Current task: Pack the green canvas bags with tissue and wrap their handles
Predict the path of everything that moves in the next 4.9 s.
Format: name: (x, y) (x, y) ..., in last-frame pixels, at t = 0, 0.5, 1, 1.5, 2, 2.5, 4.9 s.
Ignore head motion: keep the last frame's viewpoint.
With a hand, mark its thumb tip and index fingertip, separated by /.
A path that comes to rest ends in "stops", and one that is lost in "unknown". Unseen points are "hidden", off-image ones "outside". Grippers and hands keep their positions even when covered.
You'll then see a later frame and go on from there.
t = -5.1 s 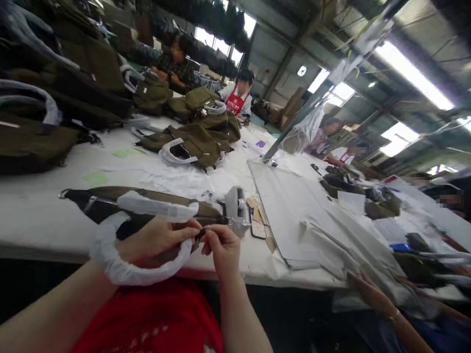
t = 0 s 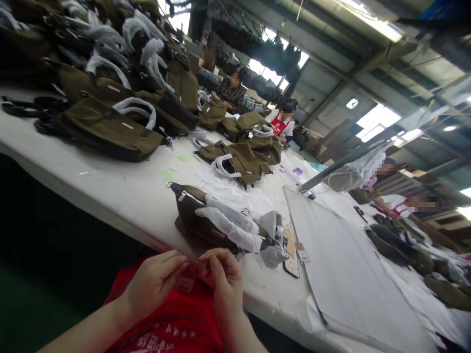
olive green canvas bag with wrapped handles: (219, 226) (217, 229) (215, 221) (213, 220) (214, 215) (212, 217) hidden
small brown hang tag: (187, 279) (184, 229) (190, 229) (191, 246) (184, 226) (190, 231) hidden
left hand: (184, 264)/(191, 267) (181, 211)/(188, 209) (188, 208)/(194, 213) (198, 225)/(196, 237) (180, 213)/(180, 214) (183, 207)/(183, 216) unknown
right hand: (212, 256)/(205, 262) (197, 213)/(200, 220) (199, 221)/(191, 220) (197, 194)/(193, 202) (188, 203)/(186, 211) (188, 211)/(187, 220) unknown

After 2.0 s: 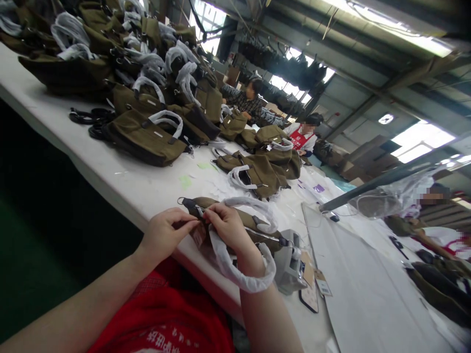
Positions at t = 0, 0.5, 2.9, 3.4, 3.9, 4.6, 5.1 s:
olive green canvas bag with wrapped handles: (230, 227) (228, 229) hidden hidden (238, 224) (240, 228) (240, 228)
small brown hang tag: (199, 233) (204, 240) hidden hidden (211, 243) stops
right hand: (207, 212)/(203, 220) (205, 220)/(204, 229) unknown

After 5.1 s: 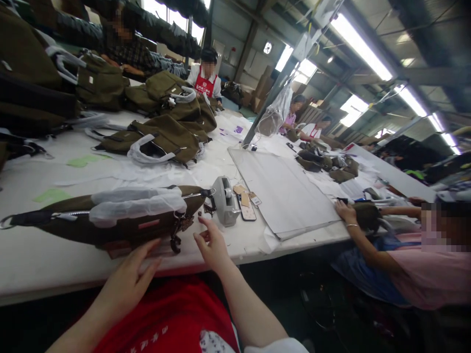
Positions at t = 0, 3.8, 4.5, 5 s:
left hand: (159, 260)/(159, 244) (55, 271)/(77, 252) (145, 260)/(161, 257) unknown
right hand: (197, 236)/(199, 220) (171, 242)/(177, 245) unknown

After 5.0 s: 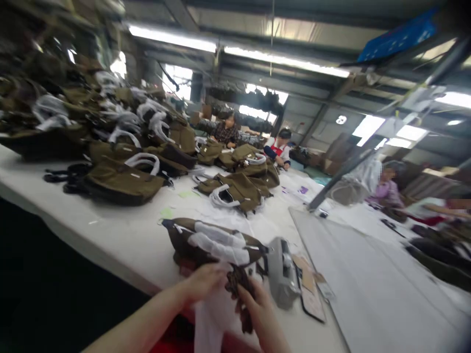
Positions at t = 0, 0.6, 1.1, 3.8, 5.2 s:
white tissue sheet: hidden (224, 314) (222, 328) (213, 300) (216, 291)
dark brown bag charm: (238, 289) (237, 288) (235, 301) hidden hidden
right hand: (238, 286)/(236, 288) (242, 290)/(239, 288) (254, 293)/(252, 302) (230, 260)/(232, 269) unknown

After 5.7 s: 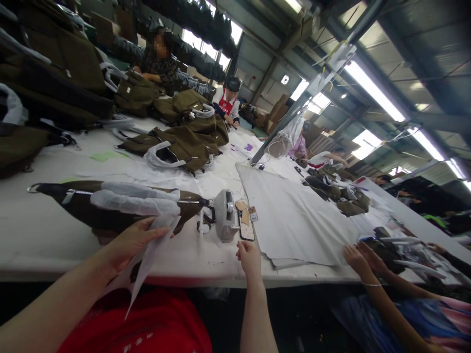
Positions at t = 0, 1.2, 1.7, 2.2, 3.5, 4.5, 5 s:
white tissue sheet: (151, 253) (129, 282) (107, 281) (140, 271) (137, 236) (122, 243) (110, 247)
left hand: (173, 228)/(174, 223) (164, 227)/(168, 234) (161, 223)/(164, 233) (160, 228)/(168, 236) (121, 247)/(139, 219) (103, 258)/(113, 240) (81, 266)/(92, 257)
right hand: (238, 239)/(237, 247) (172, 218)/(174, 233) (178, 227)/(179, 235) (171, 228)/(166, 244) (133, 232)/(127, 244) (161, 213)/(146, 222) (128, 231)/(118, 255)

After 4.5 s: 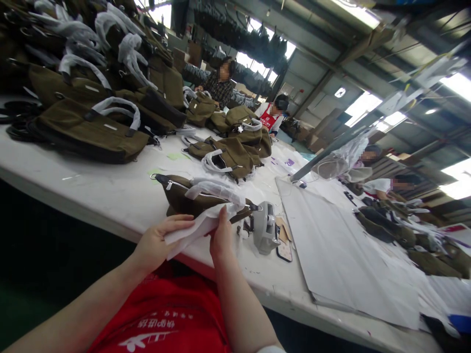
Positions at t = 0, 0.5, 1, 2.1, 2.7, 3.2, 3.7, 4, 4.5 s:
white tissue sheet: (197, 227) (193, 228) (192, 226) hidden hidden (203, 236) stops
left hand: (191, 235)/(194, 223) (183, 236)/(184, 232) (176, 242)/(181, 245) unknown
right hand: (224, 211)/(209, 215) (202, 219)/(193, 236) (195, 226)/(188, 229) (280, 240)/(274, 242) (283, 239)/(279, 242) (267, 251)/(266, 259) (193, 256)/(194, 265) (195, 248)/(199, 259) (196, 256)/(194, 255)

